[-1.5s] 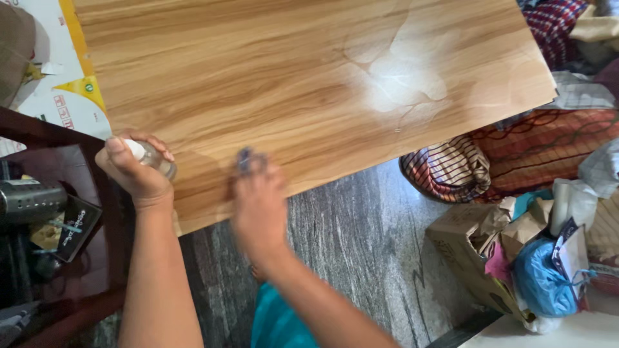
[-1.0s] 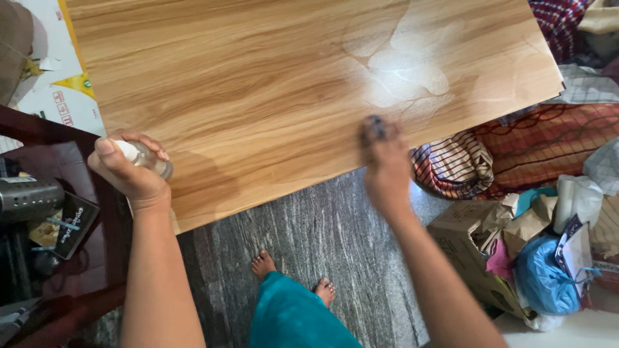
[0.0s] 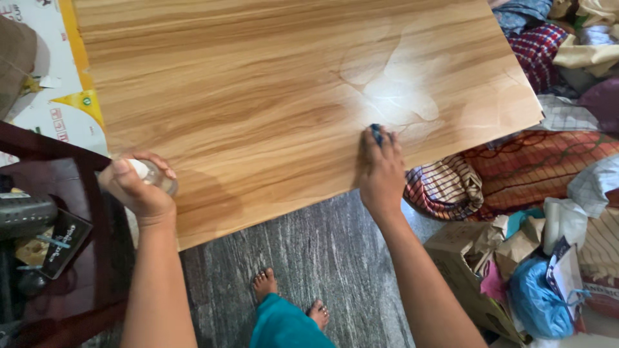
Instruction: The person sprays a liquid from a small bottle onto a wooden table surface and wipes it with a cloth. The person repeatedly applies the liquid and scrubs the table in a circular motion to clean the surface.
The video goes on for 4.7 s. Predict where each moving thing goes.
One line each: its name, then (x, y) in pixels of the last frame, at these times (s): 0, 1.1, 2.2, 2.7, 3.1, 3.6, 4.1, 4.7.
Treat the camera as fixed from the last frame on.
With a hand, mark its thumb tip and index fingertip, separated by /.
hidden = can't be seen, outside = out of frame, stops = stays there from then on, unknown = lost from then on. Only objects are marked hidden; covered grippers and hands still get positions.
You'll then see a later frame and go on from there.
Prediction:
small clear spray bottle: (153, 175) (161, 172) (264, 179) (361, 148) (391, 143) (408, 132) (318, 142) (294, 139)
small blue patterned cloth: (376, 135) (381, 128) (352, 129) (356, 134) (441, 92) (439, 94) (438, 98) (349, 133)
left hand: (115, 162)/(149, 162) (124, 161)/(164, 170) (258, 169)/(266, 178) (371, 123)/(363, 160) (408, 116)/(392, 152) (421, 98)/(410, 133) (307, 114)/(312, 133) (283, 113)/(285, 130)
right hand: (365, 156)/(366, 129) (364, 152)/(377, 121) (330, 157)/(338, 127) (348, 163)/(349, 136) (423, 110)/(431, 85) (421, 112)/(427, 87) (419, 119)/(426, 91) (353, 163)/(340, 141)

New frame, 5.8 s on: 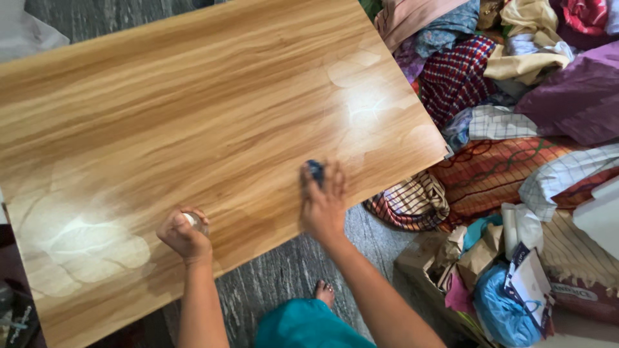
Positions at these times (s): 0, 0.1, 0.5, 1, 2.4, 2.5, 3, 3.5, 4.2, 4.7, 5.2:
small clear spray bottle: (194, 221) (197, 220) (198, 216) (193, 224) (151, 238) (150, 236) (149, 235) (152, 231) (140, 211) (182, 197) (200, 154)
small blue patterned cloth: (315, 173) (322, 166) (245, 209) (340, 158) (219, 187) (270, 157) (182, 183) (294, 117) (216, 128) (265, 118) (264, 116)
left hand: (178, 216)/(197, 217) (179, 216)/(197, 214) (183, 212)/(200, 209) (176, 218)/(195, 220) (123, 237)/(157, 228) (124, 235)/(158, 227) (121, 234)/(156, 225) (131, 230)/(160, 227) (108, 207)/(141, 203) (169, 165)/(187, 188) (210, 107)/(209, 140)
right hand: (307, 189)/(305, 161) (311, 182)/(314, 158) (240, 236)/(241, 212) (331, 172)/(334, 149) (233, 209)/(216, 191) (273, 177)/(265, 156) (189, 209)/(173, 184) (295, 133)/(287, 111) (221, 151)/(210, 135) (270, 141)/(257, 116) (264, 136)/(255, 113)

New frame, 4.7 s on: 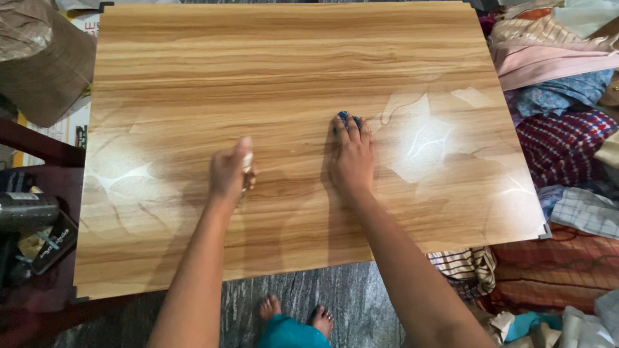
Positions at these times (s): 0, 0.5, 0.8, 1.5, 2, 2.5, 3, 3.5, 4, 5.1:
small clear spray bottle: (247, 174) (277, 138) (286, 114) (299, 121) (191, 155) (169, 150) (171, 142) (179, 143) (173, 134) (164, 144)
small blue patterned cloth: (347, 121) (349, 118) (348, 116) (347, 114) (303, 125) (295, 95) (224, 117) (336, 81) (191, 115) (294, 66)
left hand: (247, 139)/(253, 166) (303, 95)/(290, 126) (326, 79)/(298, 111) (335, 86)/(310, 118) (167, 139)/(198, 150) (138, 139)/(180, 149) (149, 132)/(186, 142) (157, 132)/(192, 143) (152, 123)/(189, 136) (140, 135)/(178, 143)
right hand: (344, 145)/(340, 116) (341, 139)/(340, 113) (340, 143)/(340, 112) (337, 148)/(339, 110) (292, 150)/(296, 126) (296, 119)/(288, 96) (232, 143)/(217, 118) (335, 104)/(328, 78) (209, 132)/(191, 108) (294, 83)/(295, 76)

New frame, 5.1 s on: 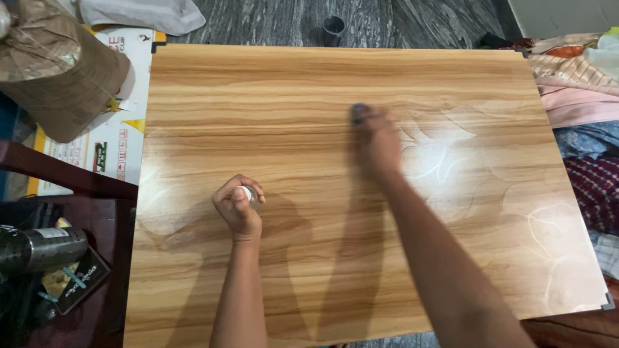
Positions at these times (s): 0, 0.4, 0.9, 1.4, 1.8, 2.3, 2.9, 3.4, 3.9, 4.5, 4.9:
small clear spray bottle: (250, 195) (270, 167) (249, 159) (254, 145) (256, 140) (264, 132) (266, 131) (253, 135) (261, 131) (318, 97) (346, 64)
small blue patterned cloth: (362, 114) (328, 115) (360, 103) (259, 121) (391, 93) (272, 102) (362, 88) (317, 82) (295, 86) (382, 86) (377, 82)
left hand: (237, 190)/(255, 190) (259, 162)/(270, 167) (239, 151)/(251, 160) (244, 131)/(259, 144) (244, 126)/(257, 137) (251, 116)/(265, 131) (254, 115)/(267, 130) (237, 121)/(253, 136) (246, 116)/(261, 133) (330, 65)/(321, 97) (379, 33)/(361, 63)
right hand: (361, 130)/(360, 123) (321, 143)/(331, 115) (361, 124)/(363, 99) (258, 148)/(254, 119) (388, 108)/(390, 88) (270, 132)/(270, 102) (352, 113)/(359, 93) (323, 107)/(315, 95) (296, 114)/(299, 94) (383, 105)/(381, 82) (378, 101)/(377, 78)

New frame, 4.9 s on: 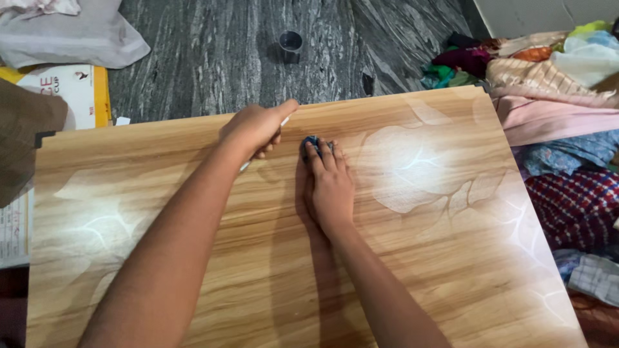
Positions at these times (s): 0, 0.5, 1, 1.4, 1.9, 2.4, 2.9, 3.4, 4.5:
small clear spray bottle: (263, 145) (236, 120) (158, 203) (123, 222) (111, 222) (126, 218) (104, 225) (91, 223) (107, 228)
small blue patterned cloth: (312, 147) (314, 148) (282, 148) (304, 128) (171, 137) (349, 108) (112, 135) (317, 116) (201, 120)
left hand: (298, 103)/(282, 139) (253, 91)/(244, 132) (125, 199)/(164, 197) (91, 222)/(138, 214) (75, 222)/(131, 215) (97, 217)/(142, 211) (78, 222)/(126, 215) (77, 222)/(126, 214) (72, 228)/(130, 217)
right hand: (316, 169)/(311, 142) (315, 173)/(313, 144) (268, 178)/(277, 149) (302, 149)/(296, 130) (183, 167)/(164, 135) (344, 127)/(343, 100) (128, 159)/(106, 135) (301, 127)/(305, 117) (199, 149)/(199, 129)

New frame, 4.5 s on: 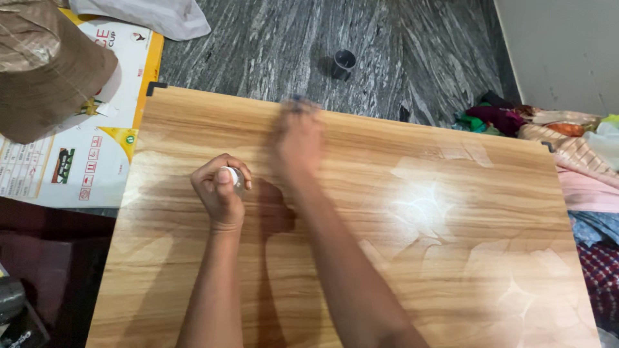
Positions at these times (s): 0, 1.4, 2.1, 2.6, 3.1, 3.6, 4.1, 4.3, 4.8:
small clear spray bottle: (235, 180) (233, 179) (332, 150) (367, 148) (362, 138) (372, 137) (367, 142) (394, 146) (463, 142)
small blue patterned cloth: (298, 104) (319, 142) (329, 109) (449, 115) (450, 112) (429, 110) (477, 115) (491, 127) (486, 152)
left hand: (222, 171)/(243, 176) (216, 171)/(237, 175) (325, 135)/(328, 146) (367, 132)/(362, 144) (358, 118)/(355, 132) (371, 116)/(368, 130) (366, 120)/(363, 133) (404, 111)/(396, 138) (502, 126)/(467, 146)
right hand: (290, 130)/(291, 112) (324, 165)/(311, 145) (335, 134)/(329, 104) (430, 128)/(445, 108) (440, 125)/(439, 113) (418, 134)/(426, 109) (469, 130)/(469, 113) (479, 143)/(484, 123) (474, 171)/(480, 148)

